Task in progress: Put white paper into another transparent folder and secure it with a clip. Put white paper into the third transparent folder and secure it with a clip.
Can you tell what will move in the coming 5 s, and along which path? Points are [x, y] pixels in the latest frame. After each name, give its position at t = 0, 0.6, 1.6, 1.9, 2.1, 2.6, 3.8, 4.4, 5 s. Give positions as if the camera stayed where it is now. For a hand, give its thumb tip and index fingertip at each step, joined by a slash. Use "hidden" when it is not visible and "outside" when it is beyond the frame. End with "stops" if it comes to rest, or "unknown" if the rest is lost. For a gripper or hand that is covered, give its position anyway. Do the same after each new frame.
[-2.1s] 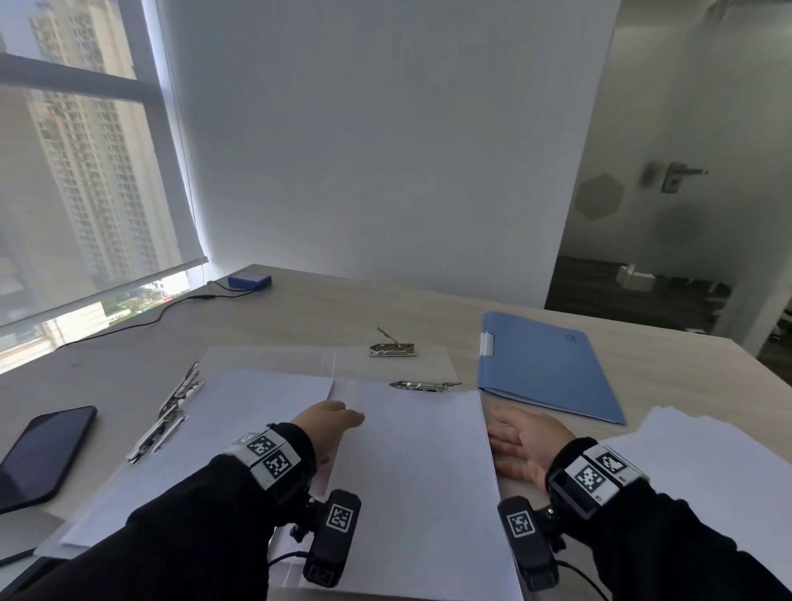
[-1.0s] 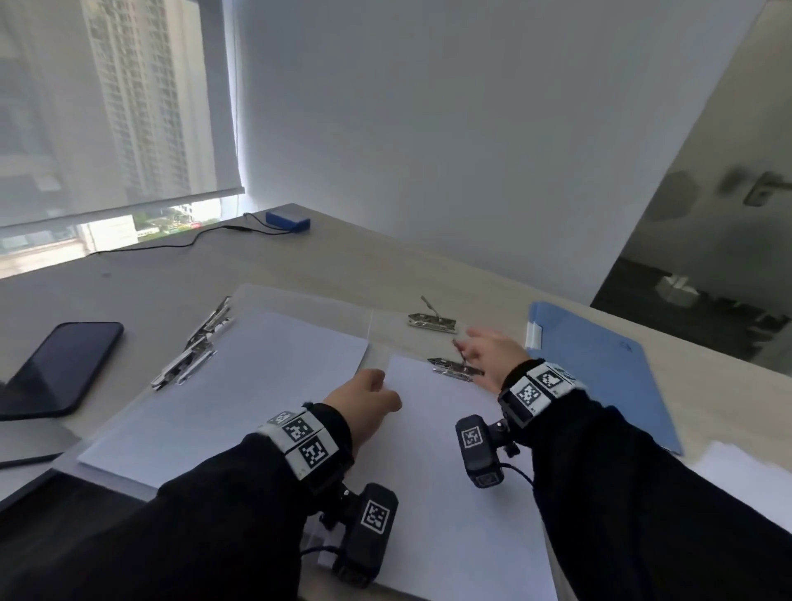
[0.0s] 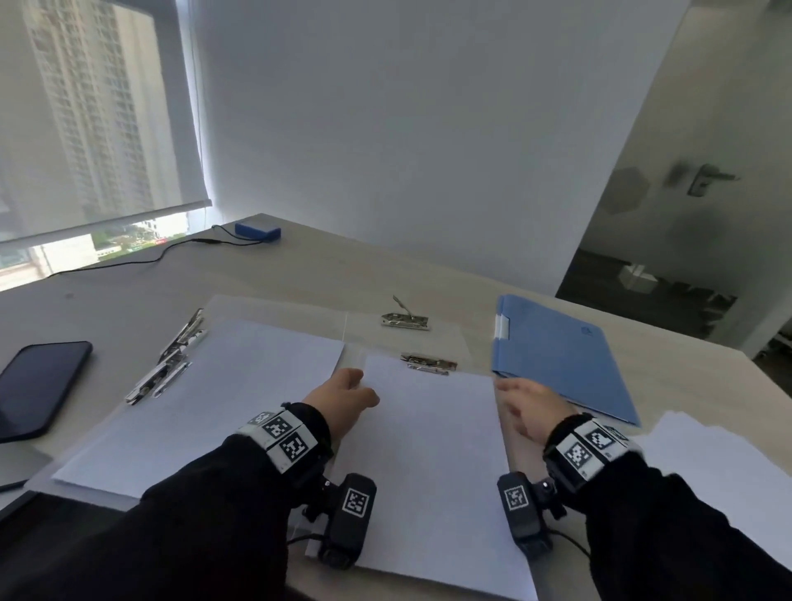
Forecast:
transparent clip folder: [346, 421] [358, 424] [546, 310] [560, 348] [633, 371] [622, 396] [624, 358] stops
stack of white paper: [718, 477] [718, 477] [718, 477] [718, 477] [718, 477] [718, 477] outside outside outside
left hand: [375, 394]/[361, 370] [378, 393]/[370, 379] [440, 335]/[442, 360] [497, 353]/[498, 344] [576, 424]/[541, 338] [525, 387]/[525, 398] [676, 485]/[660, 460] [684, 505]/[650, 466] [691, 507]/[657, 480]
right hand: [500, 397]/[490, 387] [506, 472]/[492, 479] [692, 424]/[693, 397] [692, 448]/[671, 424] [691, 442]/[687, 425] [702, 452]/[681, 439] outside outside outside

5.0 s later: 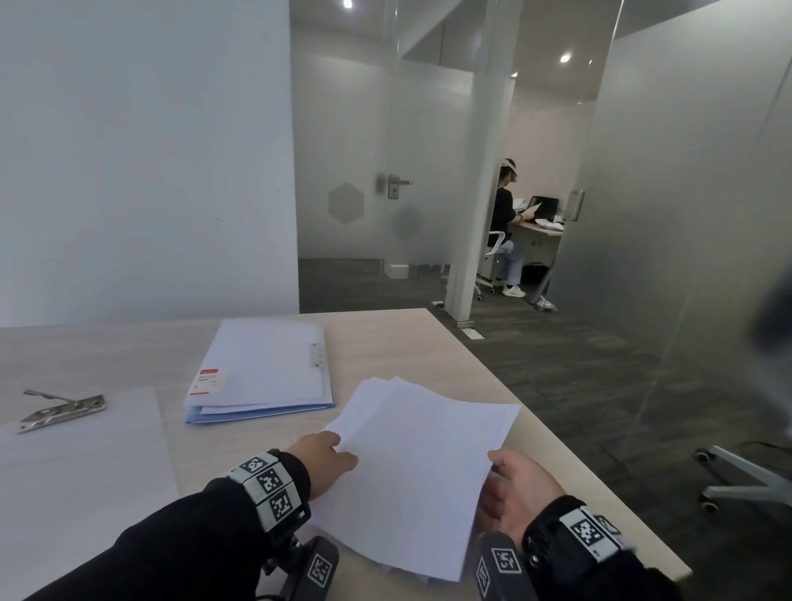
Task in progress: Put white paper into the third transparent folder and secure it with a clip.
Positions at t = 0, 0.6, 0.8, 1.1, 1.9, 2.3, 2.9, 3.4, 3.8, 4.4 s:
stack of white paper: [415, 471] [426, 429] [435, 377] [437, 399] [357, 366] [236, 389] [81, 462] outside outside outside
left hand: [351, 461]/[339, 449] [358, 412]/[343, 376] [355, 371]/[365, 359] [364, 383]/[378, 376] [280, 394]/[292, 385] outside outside outside outside outside
right hand: [480, 461]/[469, 465] [477, 440]/[461, 426] [489, 413]/[477, 401] [490, 419]/[479, 409] [418, 427]/[404, 423] [257, 438]/[240, 439] [24, 512]/outside outside outside outside

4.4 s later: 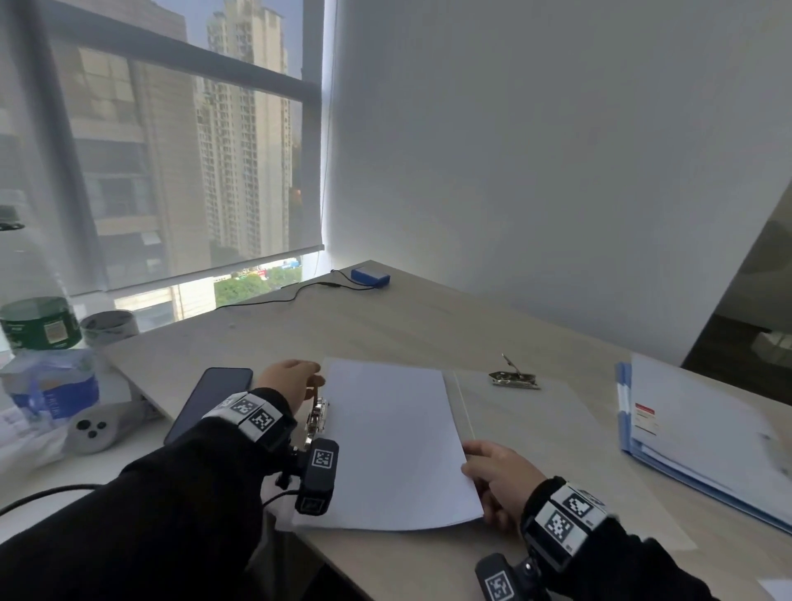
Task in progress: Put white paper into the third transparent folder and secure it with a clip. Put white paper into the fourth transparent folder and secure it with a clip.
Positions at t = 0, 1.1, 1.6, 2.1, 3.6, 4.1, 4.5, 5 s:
transparent clip folder: [468, 440] [464, 443] [442, 427] stops
stack of white paper: [390, 446] [389, 441] [342, 411] stops
stack of white paper: [777, 589] [777, 589] [777, 589] [777, 589] outside outside outside outside
left hand: [310, 368]/[323, 372] [323, 429]/[305, 408] [502, 456]/[509, 457] outside outside outside outside outside
right hand: [468, 468]/[447, 451] [466, 460]/[450, 449] [603, 504]/[578, 496] outside unknown

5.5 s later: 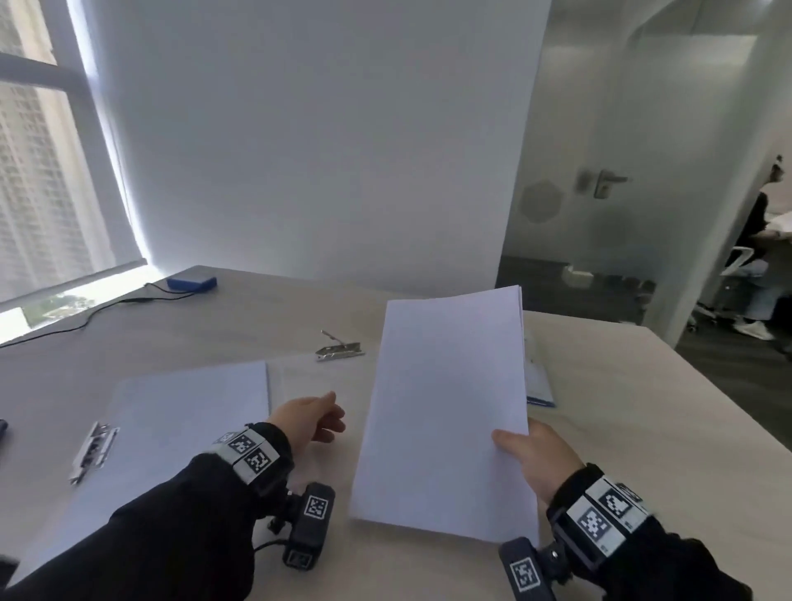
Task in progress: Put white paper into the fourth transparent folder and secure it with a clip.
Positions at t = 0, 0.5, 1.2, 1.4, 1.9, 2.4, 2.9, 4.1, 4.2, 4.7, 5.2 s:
transparent clip folder: [285, 397] [270, 450] [279, 426] [249, 446] [249, 446] [249, 446] [249, 446] [257, 442] [257, 443] [253, 452] [255, 457]
stack of white paper: [448, 415] [420, 410] [472, 415] [434, 427] [337, 486] [341, 465] [343, 466] [341, 467] [342, 468] [343, 475] [343, 475]
left hand: [332, 398]/[343, 419] [300, 413]/[296, 426] [379, 351]/[384, 349] [368, 382]/[374, 387] [266, 462]/[261, 450] [284, 427]/[275, 438] [278, 406]/[276, 412] [270, 413]/[274, 396] [271, 413]/[275, 396] [276, 413]/[275, 399] [282, 414]/[278, 405]
right hand: [496, 433]/[484, 427] [453, 423]/[447, 418] [509, 435]/[501, 429] [473, 445]/[463, 439] [410, 434]/[397, 445] [422, 413]/[420, 413] [413, 397]/[411, 398] [344, 382]/[331, 362] [345, 383]/[332, 365] [397, 389]/[390, 382] [433, 423]/[427, 417]

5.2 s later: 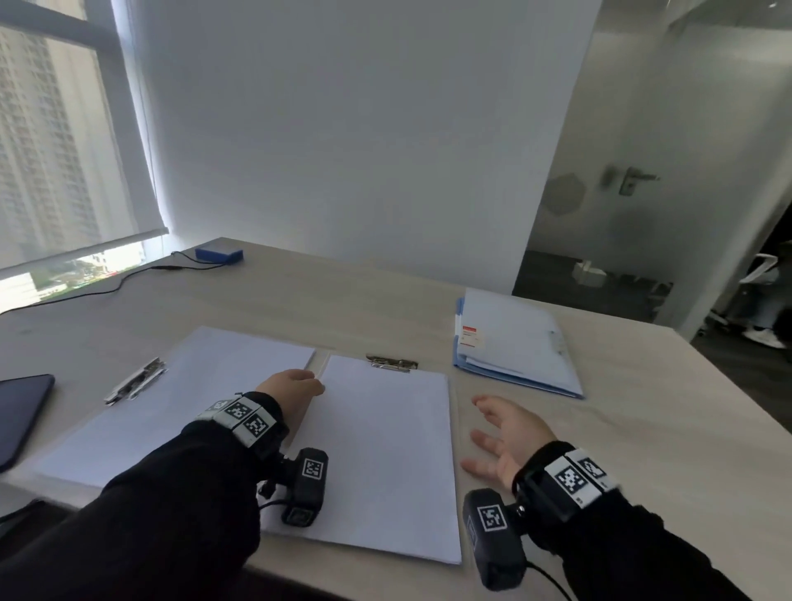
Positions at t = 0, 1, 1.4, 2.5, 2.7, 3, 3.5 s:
transparent clip folder: [297, 427] [428, 353] [540, 338] [551, 335] [546, 322] [537, 311] [526, 324]
stack of white paper: [192, 397] [326, 321] [390, 284] hidden hidden hidden hidden
stack of white paper: [377, 452] [464, 345] [561, 343] hidden hidden hidden hidden
left hand: [322, 388]/[315, 378] [350, 348]/[362, 364] [398, 357]/[396, 353] [490, 353]/[482, 350] [493, 339]/[488, 338] [484, 322]/[479, 314] [478, 327]/[463, 318]
right hand: [476, 407]/[468, 400] [539, 407]/[524, 377] [648, 424]/[637, 384] [607, 388]/[598, 380] [597, 373]/[586, 364] [576, 354]/[573, 349] [567, 357]/[584, 346]

